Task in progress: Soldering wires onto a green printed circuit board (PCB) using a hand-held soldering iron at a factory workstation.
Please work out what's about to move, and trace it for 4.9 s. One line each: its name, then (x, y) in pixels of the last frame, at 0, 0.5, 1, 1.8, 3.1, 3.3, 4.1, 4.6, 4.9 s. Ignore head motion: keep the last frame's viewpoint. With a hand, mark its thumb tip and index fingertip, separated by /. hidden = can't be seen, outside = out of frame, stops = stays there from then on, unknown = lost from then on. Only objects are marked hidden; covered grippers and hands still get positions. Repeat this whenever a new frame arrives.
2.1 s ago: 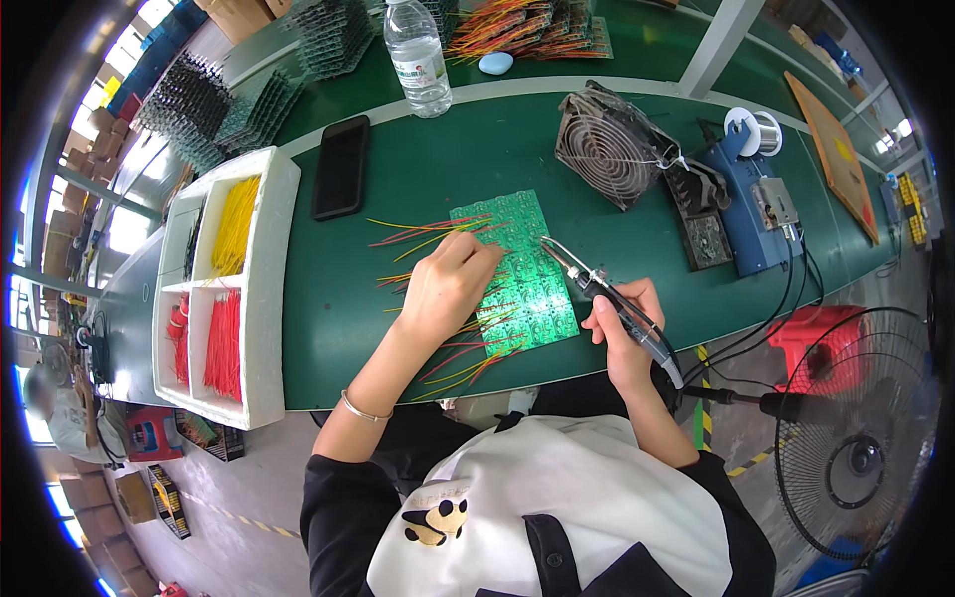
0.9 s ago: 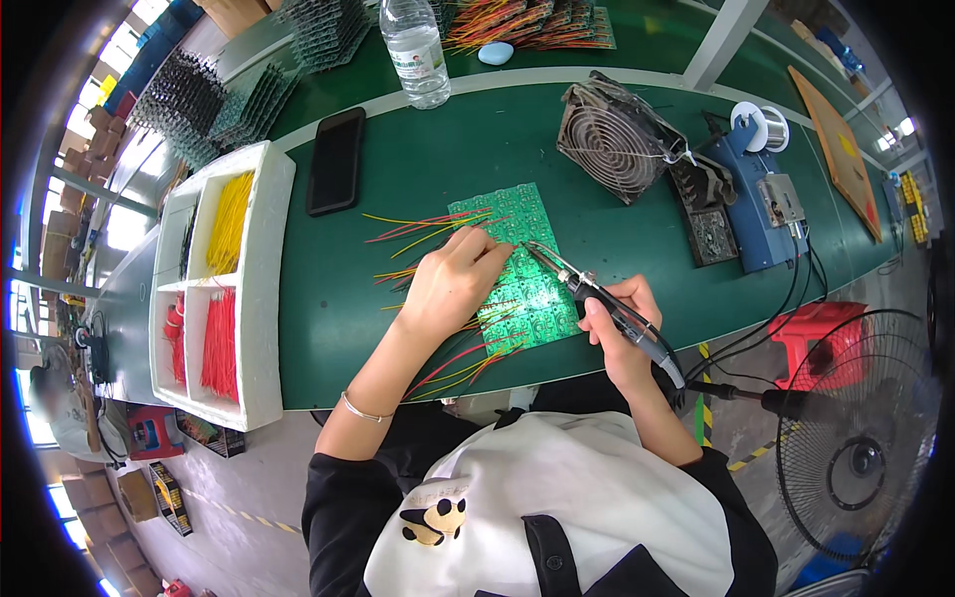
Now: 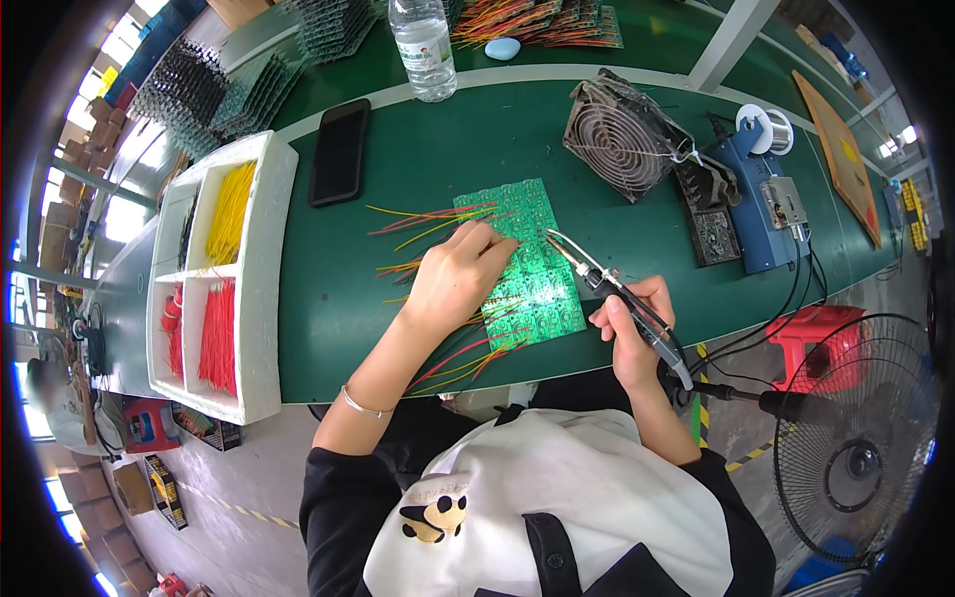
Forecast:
soldering iron with solder feeder: (621, 298) (613, 297) (613, 297) (614, 296) (616, 297) (615, 296) (637, 291) (634, 312) (631, 315)
small bunch of red wires: (518, 242) (519, 241) (519, 242) (519, 240) (521, 241) (520, 240) (502, 240) (515, 275) (521, 273)
left hand: (503, 256)/(512, 244) (501, 256)/(512, 245) (500, 257)/(511, 245) (499, 254)/(510, 243) (500, 254)/(509, 244) (501, 256)/(509, 245) (479, 249)/(488, 239) (495, 286)/(507, 274) (505, 281)/(511, 275)
right hand: (609, 296)/(620, 298) (599, 295)/(610, 295) (599, 295)/(610, 295) (601, 292)/(612, 293) (604, 293)/(614, 295) (606, 291)/(616, 294) (632, 286)/(637, 289) (628, 312)/(635, 312) (624, 318)/(633, 314)

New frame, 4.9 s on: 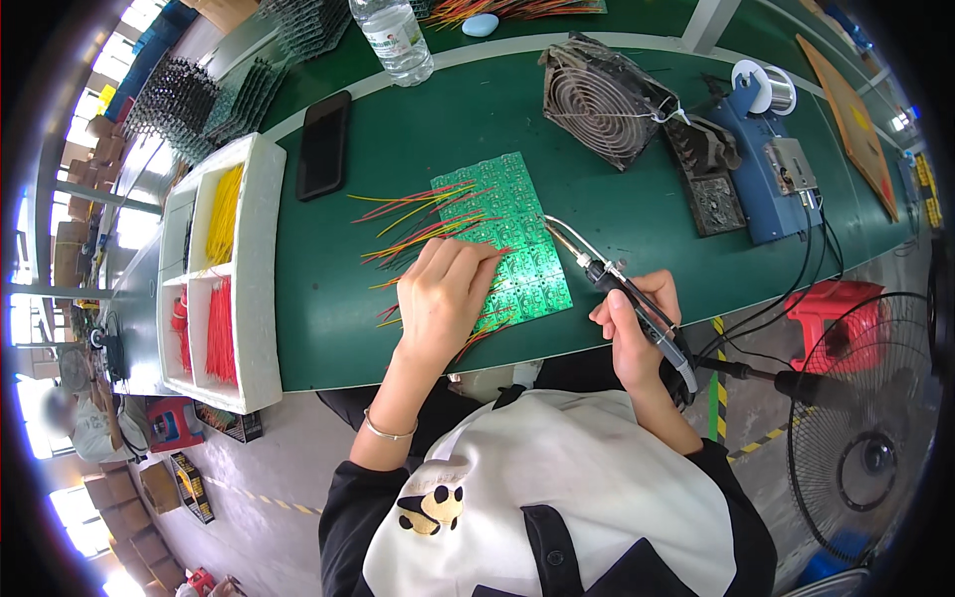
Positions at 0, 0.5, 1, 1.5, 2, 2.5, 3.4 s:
soldering iron with solder feeder: (622, 291) (618, 292) (610, 306) (608, 306) (607, 307) (600, 320) (608, 314)
right hand: (614, 294)/(625, 290) (611, 292)/(621, 293) (597, 306)/(615, 305) (599, 303)/(616, 307) (596, 307)/(614, 308) (586, 318)/(607, 324) (597, 312)/(613, 311)

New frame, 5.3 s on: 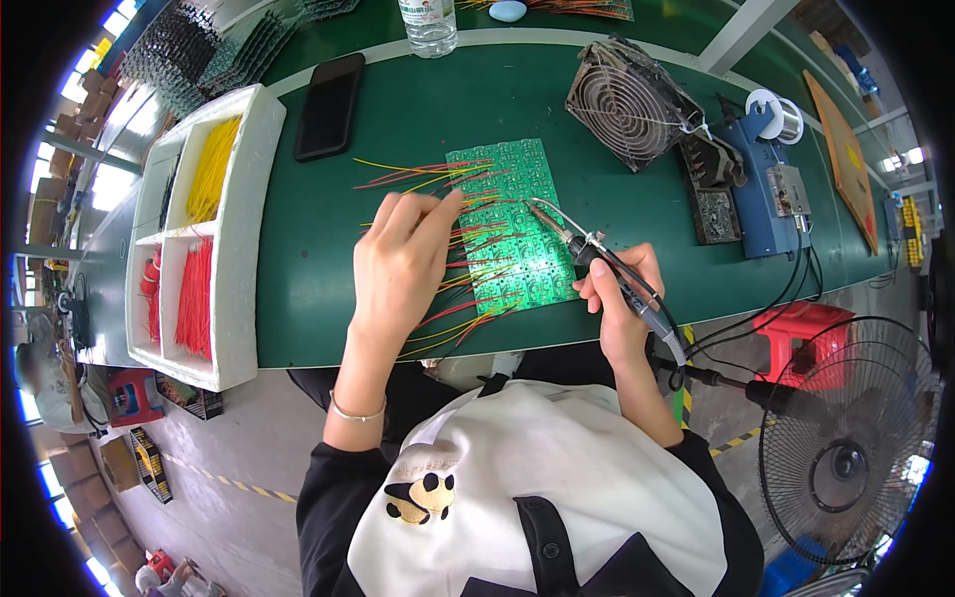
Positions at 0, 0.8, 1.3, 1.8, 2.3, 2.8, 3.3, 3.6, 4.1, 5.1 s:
soldering iron with solder feeder: hidden hidden (606, 270) (606, 270) (605, 267) (609, 267) (622, 268) (775, 311) (752, 305) (610, 259)
small bunch of red wires: (464, 201) (499, 201) (499, 201) (499, 202) (499, 200) (501, 200) (504, 199) (494, 202) (497, 202) (502, 200)
left hand: (448, 222)/(461, 206) (482, 206)/(483, 200) unknown

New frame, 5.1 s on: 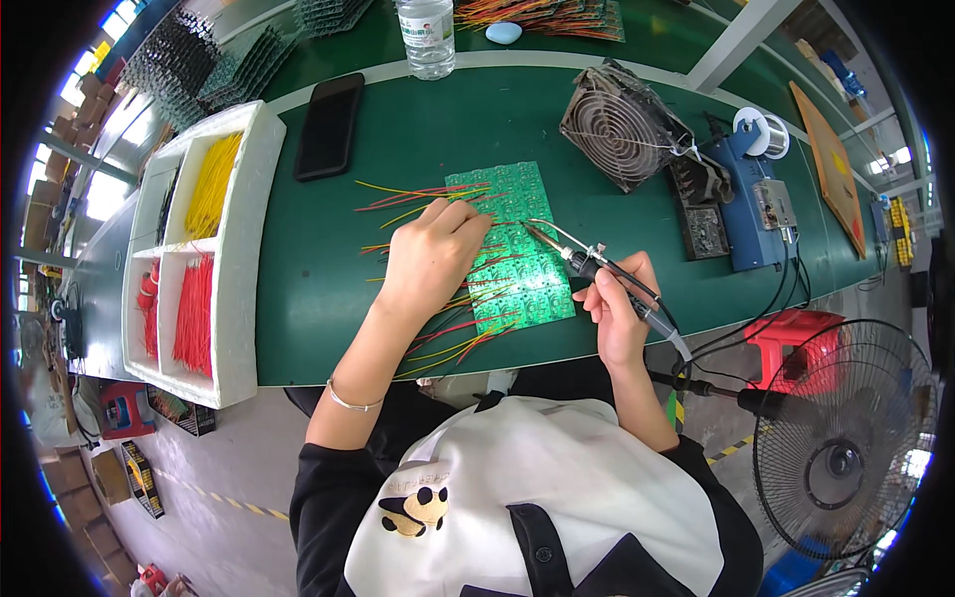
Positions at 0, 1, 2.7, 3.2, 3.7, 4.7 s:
soldering iron with solder feeder: (604, 278) (639, 320) (616, 350) stops
small bunch of red wires: (500, 222) (512, 275) (520, 290) stops
left hand: (472, 232)/(477, 231) (501, 296)/(506, 284) (501, 306)/(516, 294) stops
right hand: (601, 270)/(611, 279) (643, 318)/(648, 322) (607, 349)/(621, 349) (621, 342)/(630, 345) (612, 340)/(625, 347) (613, 344)/(626, 349)

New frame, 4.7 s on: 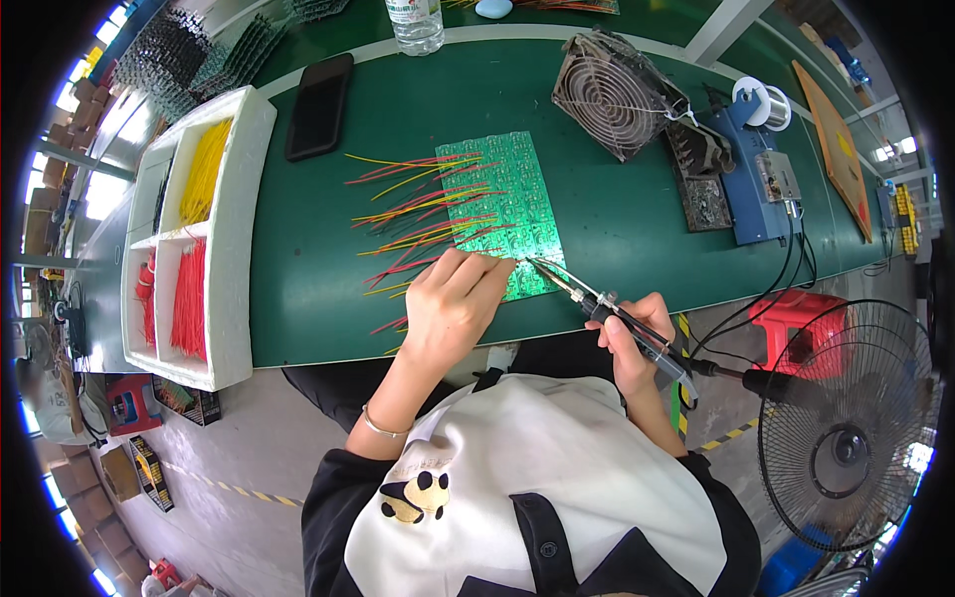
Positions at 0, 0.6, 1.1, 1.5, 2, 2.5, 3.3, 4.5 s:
soldering iron with solder feeder: (616, 319) (619, 319) (632, 317) (623, 341) (619, 342) (617, 342) (616, 343) (653, 305)
small bunch of red wires: (515, 260) (517, 259) (486, 269) (515, 299) (518, 290) (519, 289) (520, 287) hidden
left hand: (493, 277)/(508, 264) (494, 276)/(510, 263) (467, 282)/(478, 271) (497, 320)/(510, 302) (502, 305)/(512, 293) (502, 304)/(513, 292) (502, 304)/(513, 291) (510, 295)/(515, 290)
right hand: (611, 317)/(625, 322) (611, 316)/(625, 318) (630, 316)/(638, 316) (617, 341)/(627, 334) (613, 344)/(627, 339) (613, 343)/(627, 337) (606, 345)/(623, 339) (663, 312)/(667, 307)

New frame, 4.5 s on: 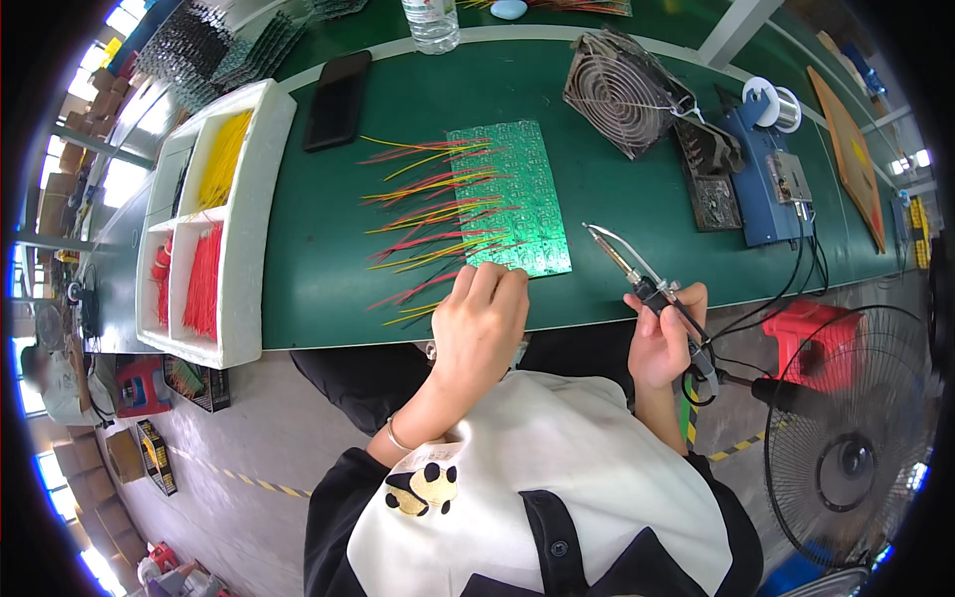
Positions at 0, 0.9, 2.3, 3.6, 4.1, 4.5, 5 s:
soldering iron with solder feeder: (658, 301) (697, 250) (691, 245) (685, 244) (675, 242) (661, 248) (654, 237)
small bunch of black wires: hidden (145, 206) (141, 177) (154, 173) (227, 94) (461, 131) (481, 182)
left hand: (516, 288)/(521, 282) (273, 189)/(270, 184) (164, 164)/(165, 161) (186, 164)/(185, 165) (271, 94)/(267, 96) (470, 141)/(465, 136) (462, 198)/(473, 187)
right hand: (668, 308)/(672, 305) (700, 243)/(689, 261) (703, 245)/(693, 260) (698, 244)/(690, 260) (674, 239)/(676, 248) (652, 241)/(662, 248) (647, 231)/(653, 236)

